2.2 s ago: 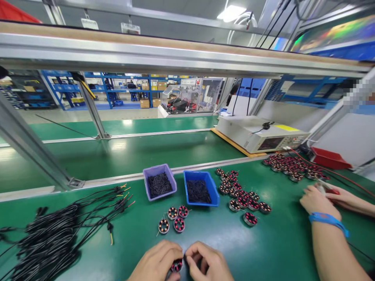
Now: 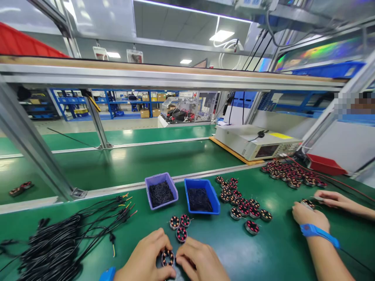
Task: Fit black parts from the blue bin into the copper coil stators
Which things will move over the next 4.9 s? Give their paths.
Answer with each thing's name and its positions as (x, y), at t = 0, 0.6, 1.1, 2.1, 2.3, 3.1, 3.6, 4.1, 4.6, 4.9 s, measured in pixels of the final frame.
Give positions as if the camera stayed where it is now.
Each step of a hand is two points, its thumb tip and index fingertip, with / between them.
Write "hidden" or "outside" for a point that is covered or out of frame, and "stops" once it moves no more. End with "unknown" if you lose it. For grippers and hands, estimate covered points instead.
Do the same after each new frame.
copper coil stator: (168, 258) (166, 261) (164, 259) (163, 258) (161, 255) (149, 219) (136, 205) (122, 191) (105, 174) (105, 174)
copper coil stator with red windings: (182, 234) (182, 234) (182, 234) (182, 234) (182, 234) (182, 234) (182, 234) (176, 252) (171, 271) (174, 273)
left hand: (171, 272)/(170, 254) outside/(168, 259) outside/(168, 258) outside/(168, 257) (171, 280)/(168, 258) (143, 220)/(147, 214) (131, 169)/(130, 166) unknown
right hand: (181, 255)/(175, 262) (175, 243)/(175, 245) (175, 244)/(175, 246) (180, 254)/(176, 263) (179, 254)/(172, 259) (202, 194)/(197, 193) (198, 192)/(196, 196) (194, 189)/(196, 191) (188, 238)/(186, 247) (181, 243)/(180, 252)

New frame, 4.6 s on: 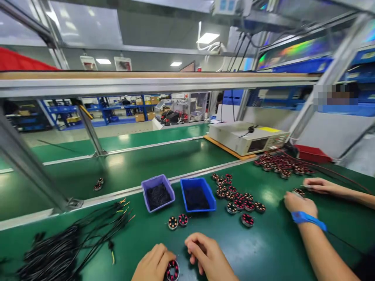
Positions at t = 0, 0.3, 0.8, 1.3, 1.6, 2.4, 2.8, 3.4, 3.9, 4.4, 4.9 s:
copper coil stator with red windings: (172, 271) (176, 273) (175, 273) (175, 273) (175, 272) (174, 272) (173, 271) (157, 263) hidden hidden hidden
copper coil stator: (173, 222) (173, 222) (173, 222) (173, 222) (173, 222) (173, 222) (173, 222) (173, 222) (172, 250) (175, 258) (176, 259)
left hand: (178, 277)/(176, 258) (181, 280)/(178, 260) (177, 280)/(176, 260) outside/(175, 261) (176, 280)/(175, 261) (179, 279)/(175, 261) (175, 278)/(173, 263) (159, 259)/(166, 239) (169, 262)/(183, 234) (179, 271)/(174, 253) (183, 274)/(174, 254)
right hand: (186, 235)/(185, 245) (179, 242)/(180, 251) (178, 243)/(179, 254) (180, 242)/(179, 250) (179, 244)/(178, 252) (179, 251)/(174, 252) (180, 253)/(174, 260) (184, 245)/(181, 239) (190, 239)/(186, 239) (180, 248)/(181, 258) (183, 239)/(181, 244)

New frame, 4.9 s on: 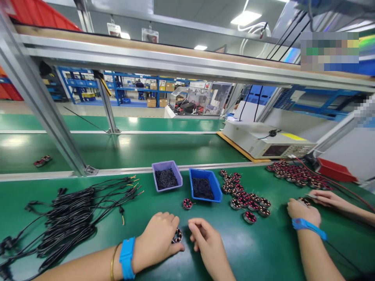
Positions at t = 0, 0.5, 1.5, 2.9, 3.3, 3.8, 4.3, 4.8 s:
copper coil stator: (177, 235) (177, 235) (176, 234) (152, 161) (144, 158) (128, 152) stops
copper coil stator with red windings: (187, 204) (187, 204) (187, 204) (187, 204) (187, 204) (183, 223) (181, 234) (177, 242)
left hand: (182, 248)/(176, 231) (182, 245)/(177, 229) (181, 244)/(175, 230) (150, 167)/(146, 166) (149, 153)/(147, 151) (183, 226)/(184, 218) (182, 235)/(183, 229) (179, 244)/(178, 236)
right hand: (189, 221)/(184, 224) (188, 223)/(183, 225) (187, 234)/(182, 236) (211, 200)/(201, 195) (195, 182)/(197, 182) (199, 178)/(200, 177) (239, 186)/(234, 190) (203, 213)/(195, 213)

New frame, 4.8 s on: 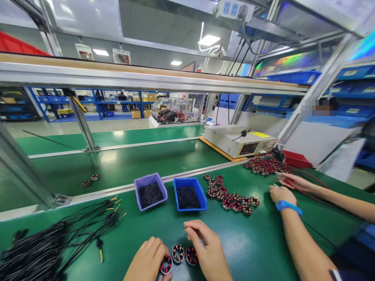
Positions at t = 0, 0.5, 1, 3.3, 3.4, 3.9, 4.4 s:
copper coil stator: (178, 254) (178, 254) (178, 254) (176, 251) (176, 253) (176, 261) (176, 261)
left hand: (168, 267)/(166, 257) (172, 270)/(173, 257) (166, 272)/(171, 262) (171, 253)/(182, 250) (170, 255)/(181, 253) (167, 263)/(180, 261) (167, 264)/(180, 260)
right hand: (186, 226)/(180, 227) (186, 252)/(183, 263) (183, 251)/(180, 257) unknown

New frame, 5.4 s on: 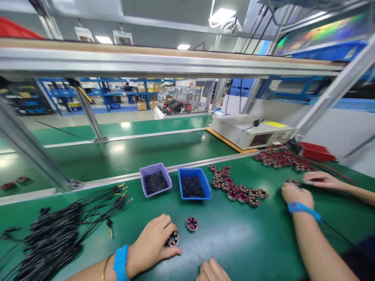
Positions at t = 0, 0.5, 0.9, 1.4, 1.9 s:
copper coil stator: (172, 238) (127, 159) (128, 162) stops
bunch of copper coil stators: (237, 193) (237, 193) (237, 193) (243, 193) (216, 214)
left hand: (180, 253)/(175, 235) (133, 158)/(129, 158) (156, 171)/(157, 170) (206, 229)/(215, 212) (186, 237)/(200, 223)
right hand: (211, 242)/(210, 235) (307, 173)/(289, 192) (301, 181)/(276, 190) (240, 195)/(234, 201) (217, 225)/(212, 229)

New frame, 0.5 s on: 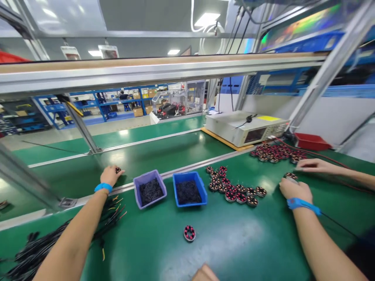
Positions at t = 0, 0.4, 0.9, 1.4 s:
bunch of copper coil stators: (236, 194) (236, 194) (238, 191) (213, 217)
left hand: (125, 167)/(121, 167) (147, 179)/(148, 178) (202, 234)/(209, 216) (183, 246)/(196, 228)
right hand: (294, 166)/(280, 186) (289, 175)/(267, 186) (234, 195)/(229, 201) (214, 229)/(209, 234)

